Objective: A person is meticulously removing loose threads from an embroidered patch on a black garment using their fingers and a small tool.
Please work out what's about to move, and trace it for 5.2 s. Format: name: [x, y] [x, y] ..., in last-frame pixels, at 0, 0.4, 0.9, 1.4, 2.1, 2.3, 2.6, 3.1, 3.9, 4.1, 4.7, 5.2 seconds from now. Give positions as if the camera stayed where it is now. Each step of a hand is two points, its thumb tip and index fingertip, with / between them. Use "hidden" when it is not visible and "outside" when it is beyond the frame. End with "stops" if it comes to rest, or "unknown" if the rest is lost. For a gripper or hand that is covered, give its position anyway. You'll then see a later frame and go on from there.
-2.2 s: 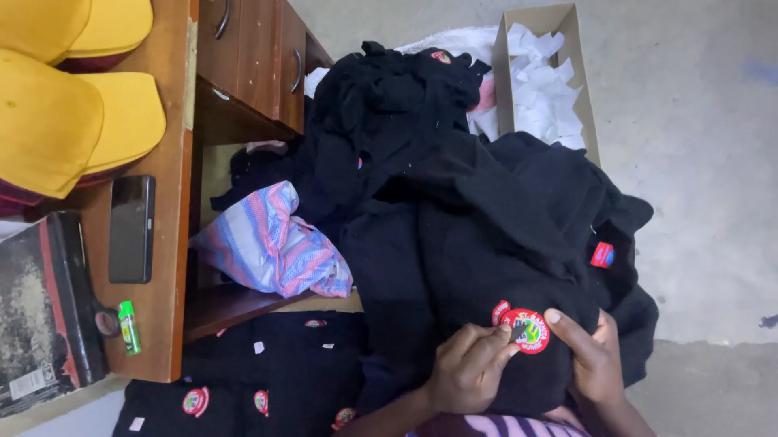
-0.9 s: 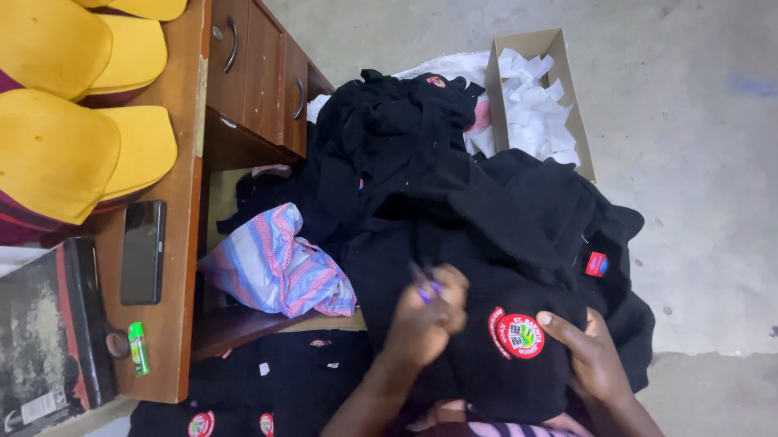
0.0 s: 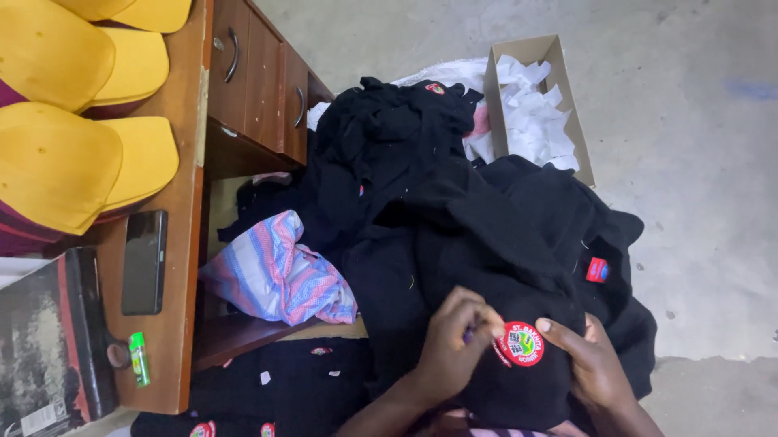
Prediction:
purple thread snips: [469, 335] [510, 351] hidden hidden [487, 333] [486, 331] [486, 329] [476, 325] [484, 314] [478, 320] [485, 322] [505, 352]
left hand: [498, 325]/[497, 327] [498, 338]/[513, 332] [488, 349]/[485, 302] [506, 347]/[505, 326] [490, 339]/[490, 320] [489, 339]/[488, 320] [495, 338]/[492, 319] [493, 334]/[490, 318] [485, 319]/[483, 308] [483, 325]/[478, 310] [491, 323]/[485, 313] [513, 363]/[505, 337]
right hand: [538, 323]/[527, 313] [537, 321]/[531, 324] [540, 314]/[531, 304] [536, 315]/[525, 311] [544, 318]/[530, 306] [544, 316]/[530, 302] [544, 317]/[533, 303] [540, 323]/[531, 298] [541, 324]/[534, 307] [543, 320]/[534, 304] [544, 324]/[530, 300] [536, 351]/[532, 321]

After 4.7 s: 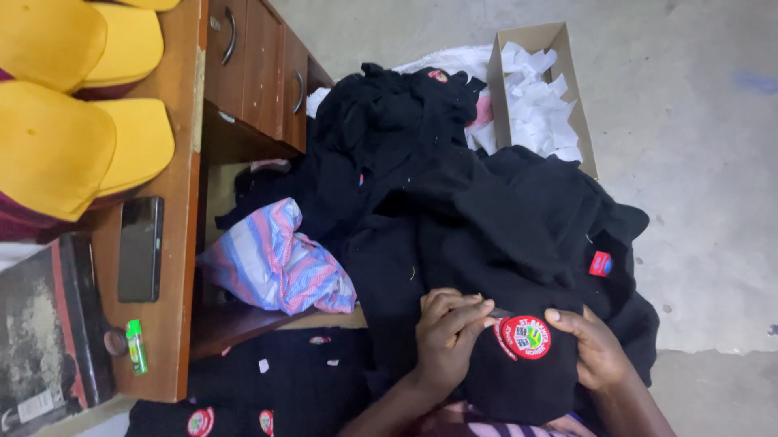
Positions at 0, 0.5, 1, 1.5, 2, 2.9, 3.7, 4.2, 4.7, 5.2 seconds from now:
purple thread snips: [489, 313] [509, 343] [503, 359] [502, 358] [505, 356] [510, 339] [511, 352] stops
left hand: [495, 315]/[490, 304] [516, 355]/[510, 329] [530, 365]/[520, 338] [530, 363]/[518, 338] [530, 357]/[521, 336] [517, 349]/[508, 331] [526, 361]/[515, 337] [525, 359]/[517, 335] [518, 359]/[514, 338] [515, 356]/[514, 338]
right hand: [547, 315]/[533, 292] [540, 343]/[535, 312] [539, 342]/[535, 310] [541, 340]/[533, 309] [540, 340]/[536, 306] [544, 339]/[526, 308] [548, 326]/[527, 301] [546, 325]/[529, 303] stops

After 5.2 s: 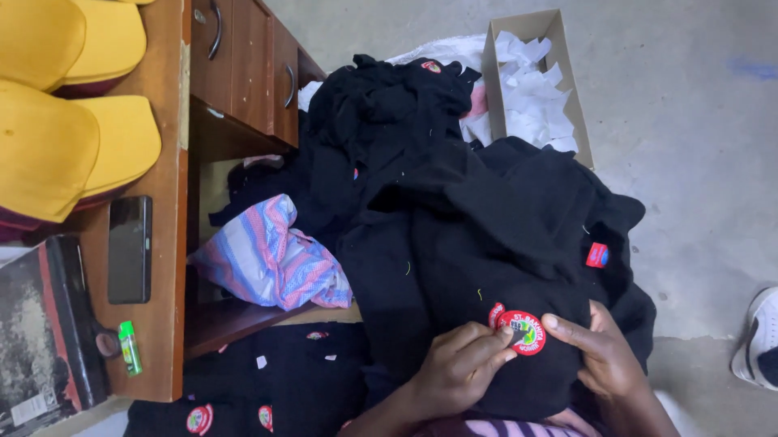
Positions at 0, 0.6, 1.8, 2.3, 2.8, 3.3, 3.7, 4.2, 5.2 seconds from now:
purple thread snips: [507, 344] [507, 358] [518, 347] [517, 345] [515, 346] [501, 352] [490, 356] [490, 357] [501, 349]
left hand: [511, 353]/[511, 335] [518, 362]/[517, 343] [516, 358]/[520, 342] [515, 358]/[520, 342] [515, 356]/[522, 344] [516, 354]/[525, 341] [502, 366]/[499, 338] [503, 365]/[502, 340] [505, 353]/[504, 339]

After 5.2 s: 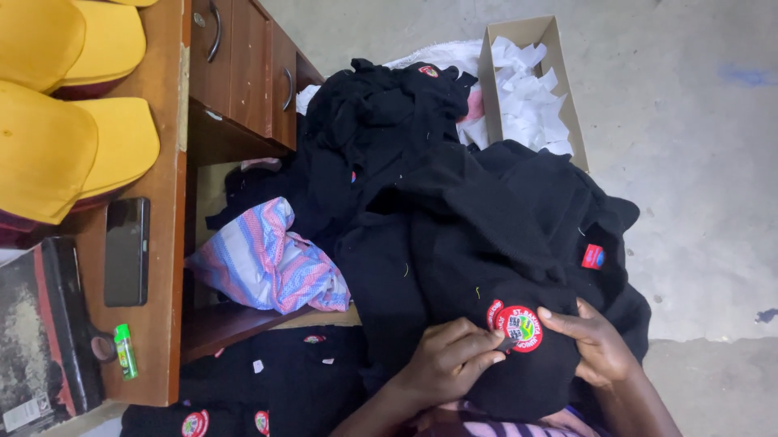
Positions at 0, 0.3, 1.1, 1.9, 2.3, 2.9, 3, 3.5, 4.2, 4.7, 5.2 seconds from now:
purple thread snips: [498, 347] [497, 343] hidden hidden hidden [492, 330] [494, 320] [464, 297] [469, 290] [475, 285] [470, 289]
left hand: [502, 351]/[501, 337] [503, 350]/[498, 331] [501, 330]/[512, 314] [441, 288]/[448, 270] [491, 364]/[503, 352] [498, 335]/[490, 299] [494, 326]/[492, 297] [468, 305]/[498, 289] [497, 312]/[497, 288] stops
right hand: [538, 311]/[522, 300] [538, 311]/[519, 300] [547, 316]/[541, 283] [547, 287]/[552, 282] [546, 285]/[532, 275] [529, 294]/[512, 277] [530, 295]/[513, 277] stops

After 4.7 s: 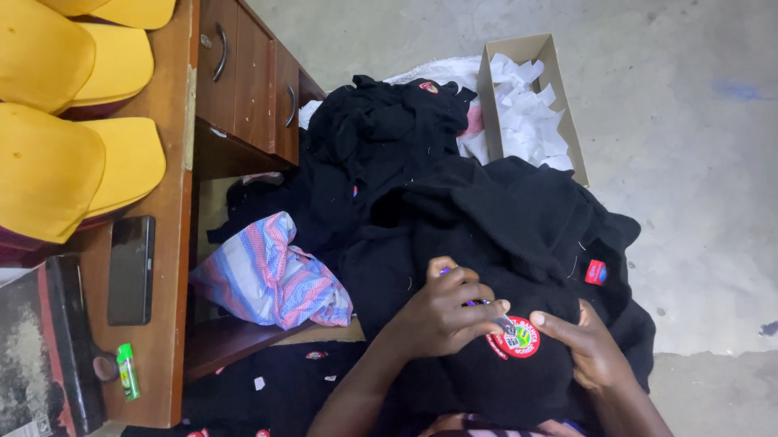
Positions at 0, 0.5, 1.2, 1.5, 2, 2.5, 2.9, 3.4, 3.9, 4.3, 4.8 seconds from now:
purple thread snips: [479, 303] [474, 307] [474, 309] [475, 305] [474, 309] [469, 316] [492, 351] [497, 352] [500, 351] [495, 335] [502, 337]
left hand: [502, 328]/[506, 311] [503, 326]/[504, 309] [505, 322]/[502, 307] [503, 320]/[503, 309] [499, 320]/[504, 308] [502, 324]/[497, 311] [510, 353]/[497, 332] [516, 355]/[498, 336] [517, 357]/[502, 335] [504, 347]/[492, 328] [508, 346]/[501, 329]
right hand: [530, 317]/[522, 289] [528, 316]/[519, 293] [526, 314]/[517, 296] [525, 314]/[519, 302] [526, 315]/[524, 296] [529, 314]/[519, 298] stops

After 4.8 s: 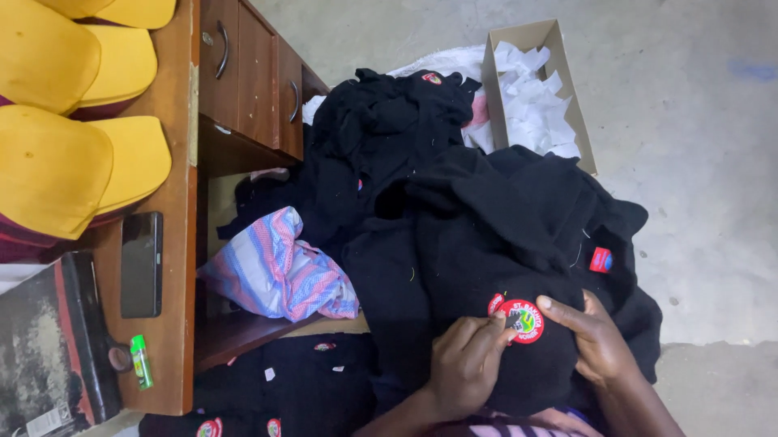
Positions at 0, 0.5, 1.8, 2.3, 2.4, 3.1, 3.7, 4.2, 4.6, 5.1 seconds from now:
black sweater with red embroidered patch: [524, 268] [525, 268] [507, 269] [513, 289] [511, 288] [511, 279] [512, 285] stops
purple thread snips: [506, 324] [505, 322] [164, 348] stops
green lighter: [141, 362] [141, 362] [118, 365] [124, 359] [304, 317] [457, 361] [474, 352] [473, 349] [459, 350] [474, 351]
left hand: [511, 333]/[504, 316] [511, 329]/[502, 312] [143, 353]/[129, 355] [159, 356]/[149, 348] [310, 316]/[328, 303] [493, 357]/[474, 296] [478, 318]/[493, 358] [477, 317]/[490, 358] [464, 311]/[479, 358] [474, 316]/[489, 355]
right hand: [537, 302]/[522, 288] [539, 301]/[522, 288] [581, 308]/[583, 265] [545, 334]/[528, 295] [545, 325]/[522, 299] [542, 335]/[535, 297] [533, 323]/[513, 311] [529, 323]/[509, 309] [535, 321]/[513, 297] [526, 324]/[505, 307]

